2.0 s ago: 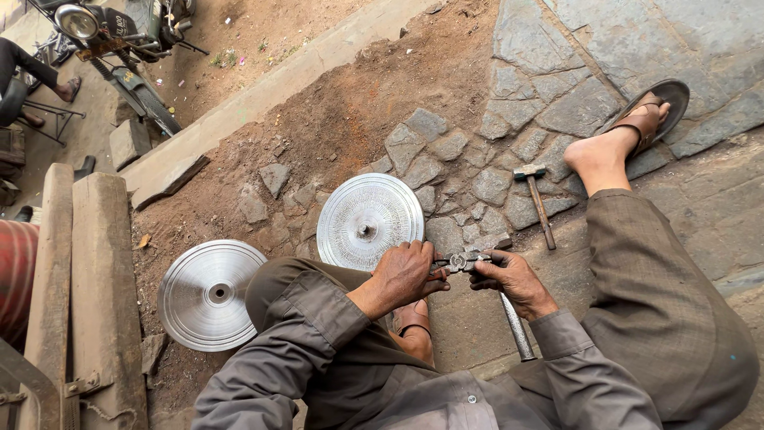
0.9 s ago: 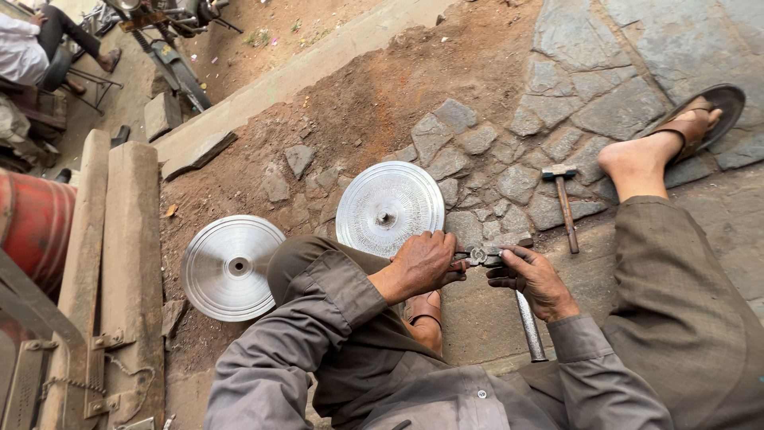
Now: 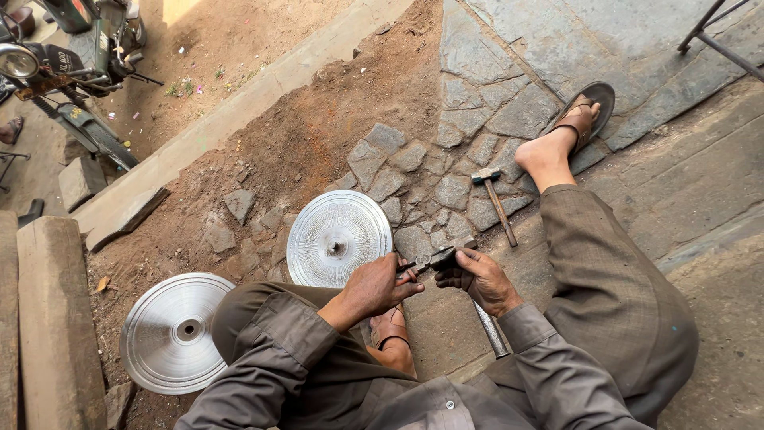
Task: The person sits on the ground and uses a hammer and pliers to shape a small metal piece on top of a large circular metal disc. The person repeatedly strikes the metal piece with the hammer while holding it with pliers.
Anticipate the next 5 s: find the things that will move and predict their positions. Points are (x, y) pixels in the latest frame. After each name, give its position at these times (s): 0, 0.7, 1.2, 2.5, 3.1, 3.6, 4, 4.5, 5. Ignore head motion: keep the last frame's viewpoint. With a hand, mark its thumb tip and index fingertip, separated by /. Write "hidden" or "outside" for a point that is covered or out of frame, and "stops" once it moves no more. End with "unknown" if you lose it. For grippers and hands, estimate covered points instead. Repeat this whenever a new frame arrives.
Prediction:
left hand: (422, 290)/(395, 266) (424, 297)/(397, 274) (417, 297)/(391, 276) (417, 298)/(390, 281) (417, 297)/(390, 283) (416, 294)/(388, 280) (416, 293)/(389, 275) stops
right hand: (460, 253)/(445, 260) (450, 267)/(446, 267) (439, 268)/(433, 273) (443, 267)/(438, 273) (443, 264)/(437, 270) (444, 263)/(438, 268) (446, 261)/(439, 265) (449, 260)/(442, 262) (448, 258)/(441, 259)

